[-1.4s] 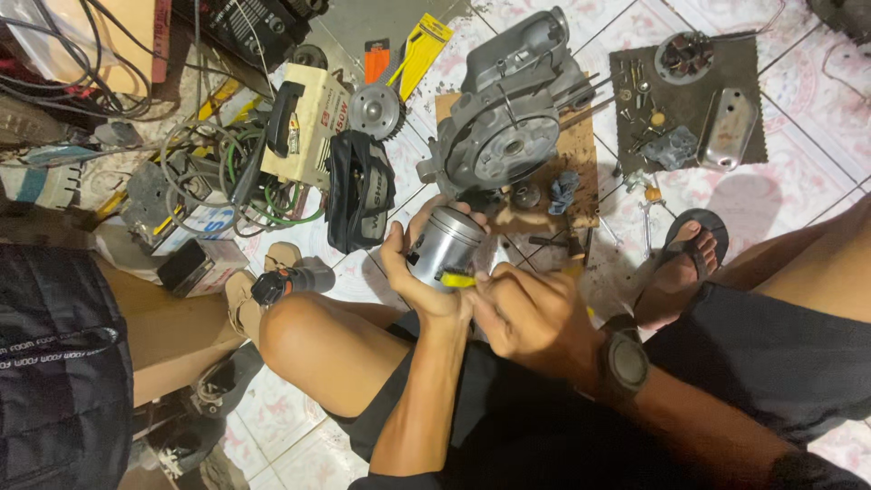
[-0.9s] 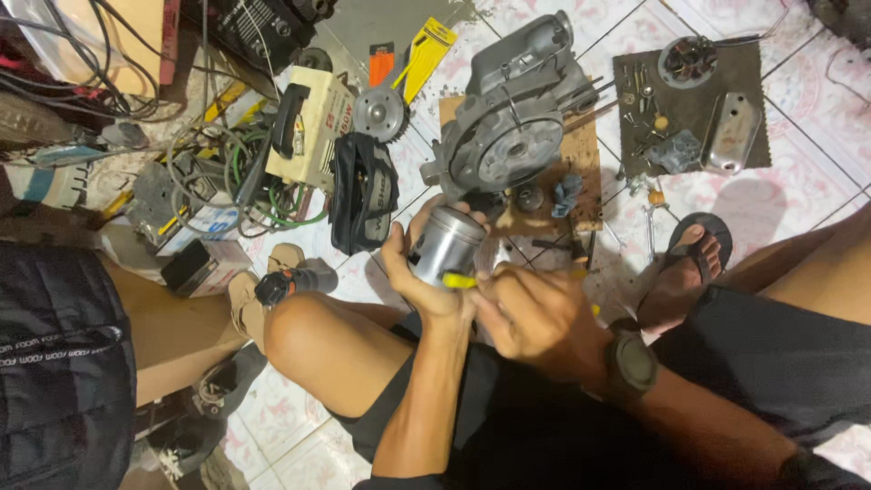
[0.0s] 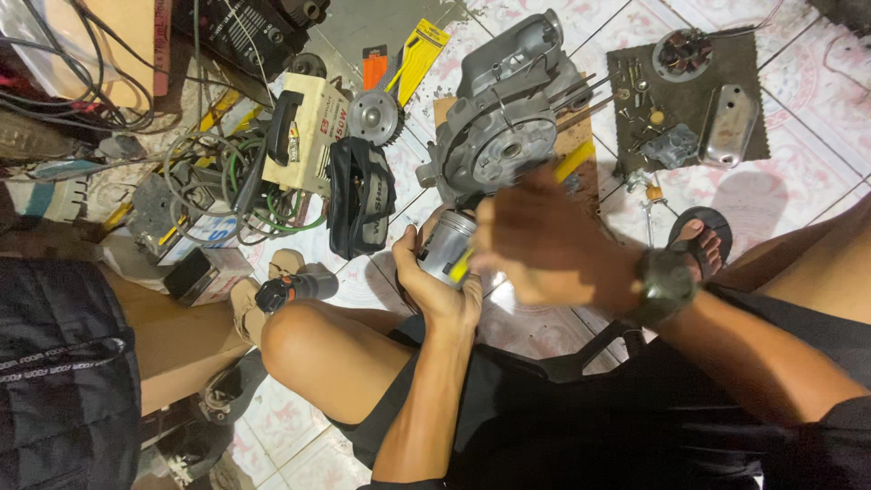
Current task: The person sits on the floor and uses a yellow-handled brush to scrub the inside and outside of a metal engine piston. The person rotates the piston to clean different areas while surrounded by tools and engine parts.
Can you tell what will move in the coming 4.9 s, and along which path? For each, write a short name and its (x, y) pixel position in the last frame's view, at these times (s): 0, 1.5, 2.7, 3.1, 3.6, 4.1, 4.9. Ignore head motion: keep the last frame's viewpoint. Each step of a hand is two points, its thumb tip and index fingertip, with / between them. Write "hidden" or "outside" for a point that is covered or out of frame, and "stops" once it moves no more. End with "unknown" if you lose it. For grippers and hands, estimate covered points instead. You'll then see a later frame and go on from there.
silver metal engine piston: (449, 248) (465, 255) stops
yellow-handled brush: (524, 210) (561, 200) (538, 226) (564, 202) (543, 226) (562, 208) (574, 196)
left hand: (411, 228)/(445, 209) (425, 231)/(459, 221) (424, 229)/(462, 219) (424, 229)/(462, 216) (429, 229)/(466, 216) (428, 228)/(465, 214) (425, 222)/(465, 208)
right hand: (476, 255)/(496, 249) (503, 247)/(531, 247) (490, 250)/(510, 253) (505, 238)/(528, 249) (497, 264)/(525, 265) (501, 254)/(532, 250) (495, 257)/(519, 251)

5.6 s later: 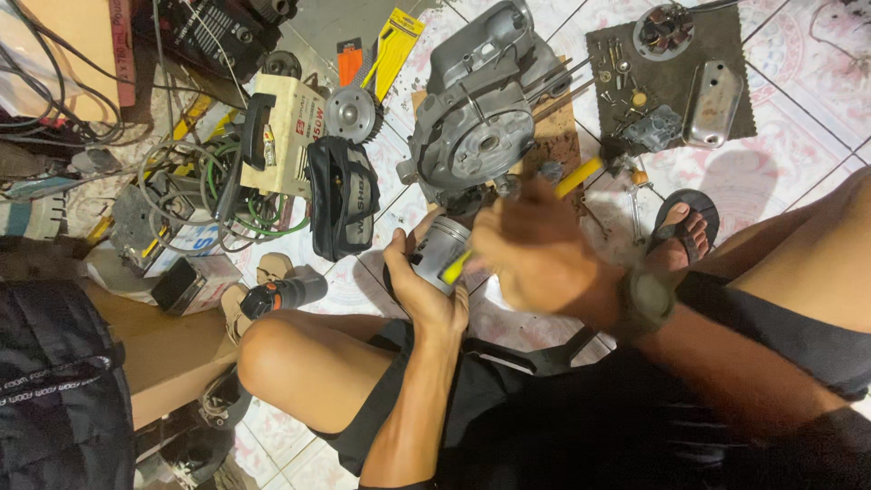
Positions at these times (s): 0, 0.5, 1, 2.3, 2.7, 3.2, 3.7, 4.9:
yellow-handled brush: (523, 219) (539, 201) (543, 199) (523, 220) (522, 216) (514, 226) (537, 200) (535, 209)

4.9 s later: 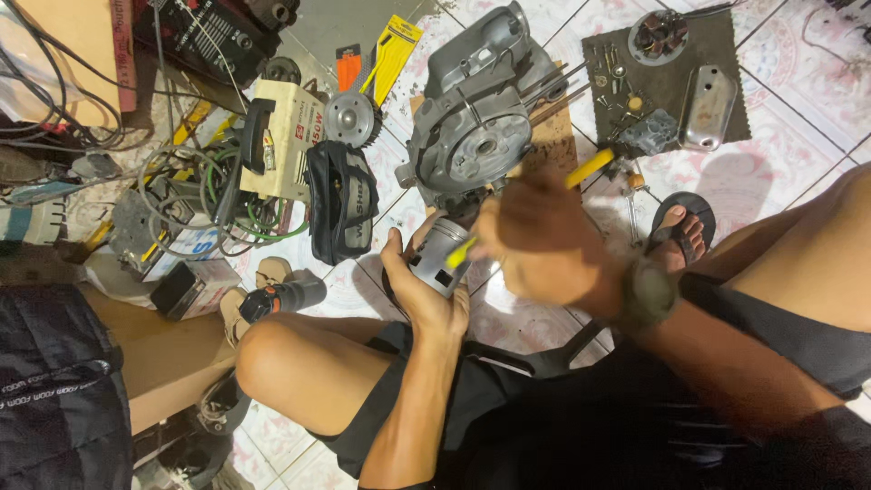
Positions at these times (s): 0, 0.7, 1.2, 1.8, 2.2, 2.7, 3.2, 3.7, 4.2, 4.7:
yellow-handled brush: (529, 208) (513, 227) (524, 219) (526, 220) (520, 219) (517, 228) (540, 201) (532, 208) (514, 231) (528, 216)
right hand: (466, 251)/(494, 248) (461, 265)/(483, 262) (472, 261)/(491, 258) (474, 255)/(490, 260) (464, 263)/(480, 253) (465, 253)/(488, 257) (469, 240)/(498, 234) (471, 249)/(491, 254) (459, 267)/(481, 262) (470, 256)/(492, 251)

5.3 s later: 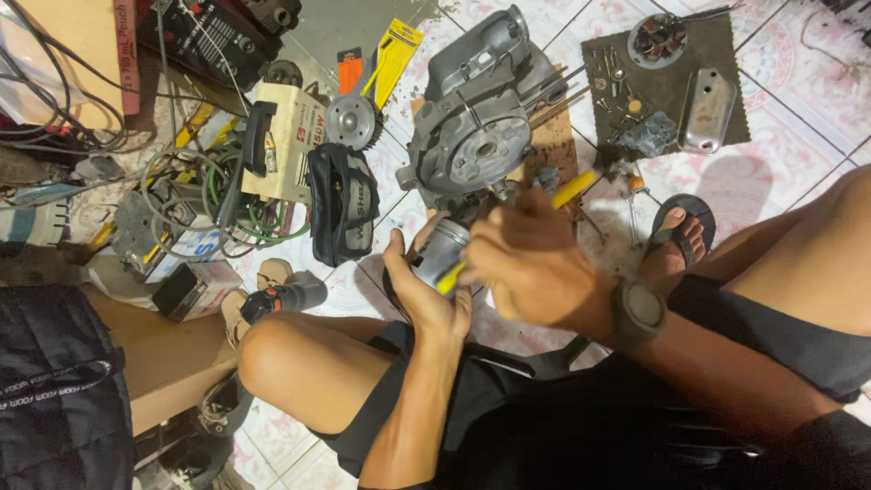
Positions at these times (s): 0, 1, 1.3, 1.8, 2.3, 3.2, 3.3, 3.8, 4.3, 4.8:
yellow-handled brush: (517, 231) (532, 212) (536, 203) (515, 232) (521, 228) (510, 236) (526, 217) (508, 245) (524, 226) (532, 215)
right hand: (462, 250)/(491, 255) (465, 244)/(489, 254) (479, 238)/(493, 249) (463, 268)/(489, 267) (466, 256)/(488, 261) (452, 266)/(478, 273) (457, 257)/(480, 262) (455, 267)/(475, 279) (460, 258)/(486, 264) (472, 262)/(487, 264)

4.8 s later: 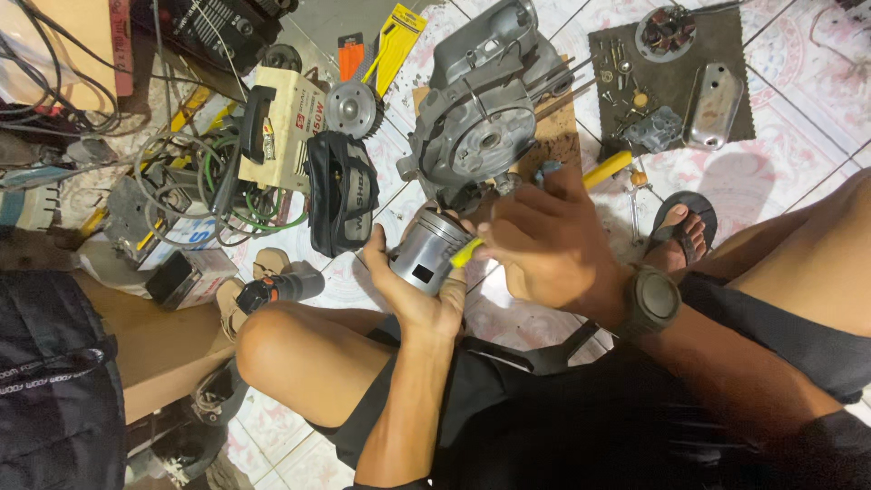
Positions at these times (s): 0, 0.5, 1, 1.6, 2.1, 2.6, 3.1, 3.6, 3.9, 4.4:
silver metal engine piston: (427, 250) (436, 245) (438, 246) (433, 250) (430, 270) (430, 271) (423, 262) (430, 263) (432, 262) (437, 247)
yellow-handled brush: (540, 208) (532, 211) (517, 233) (520, 234) (542, 215) (544, 210) (546, 197) stops
left hand: (378, 227)/(434, 213) (384, 219)/(442, 215) (388, 226)/(440, 221) (376, 233)/(441, 210) (382, 264)/(411, 217) (387, 265)/(407, 218) (362, 250)/(420, 207) (362, 255)/(427, 208) (364, 258)/(431, 210) (369, 242)/(442, 195)
right hand: (479, 255)/(493, 257) (466, 255)/(492, 259) (472, 263)/(489, 269) (465, 271)/(484, 277) (481, 270)/(504, 264) (487, 259)/(507, 253) (521, 213)/(523, 203) (506, 224)/(513, 215) (504, 220)/(512, 215) (492, 233)/(510, 226)

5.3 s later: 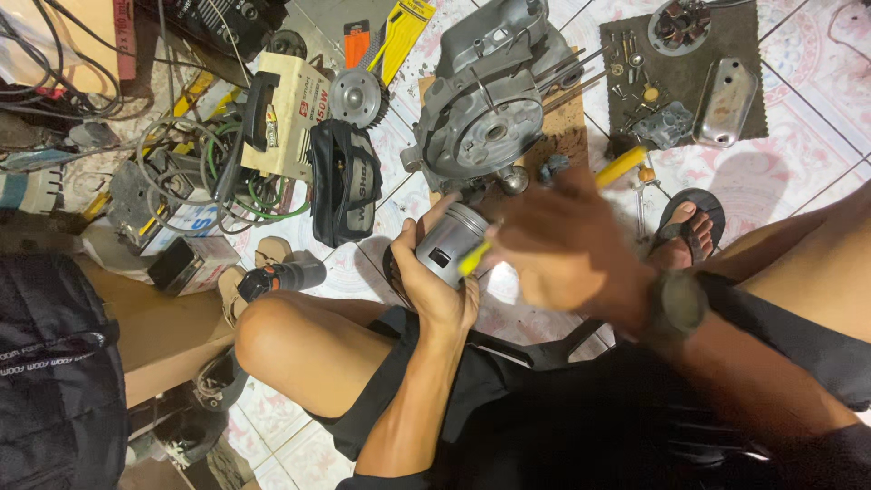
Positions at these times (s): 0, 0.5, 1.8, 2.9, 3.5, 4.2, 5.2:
yellow-handled brush: (551, 210) (534, 225) (550, 203) (556, 195) (546, 202) (532, 214) (544, 204)
left hand: (407, 223)/(455, 194) (418, 224)/(459, 194) (410, 218)/(449, 192) (409, 211)/(451, 191) (406, 213)/(451, 194) (403, 214)/(451, 196) (407, 211)/(446, 212)
right hand: (495, 239)/(504, 243) (521, 238)/(496, 262) (491, 237)/(506, 244) (485, 237)/(512, 240) (500, 255)/(500, 245) (473, 250)/(496, 254) (483, 244)/(503, 244)

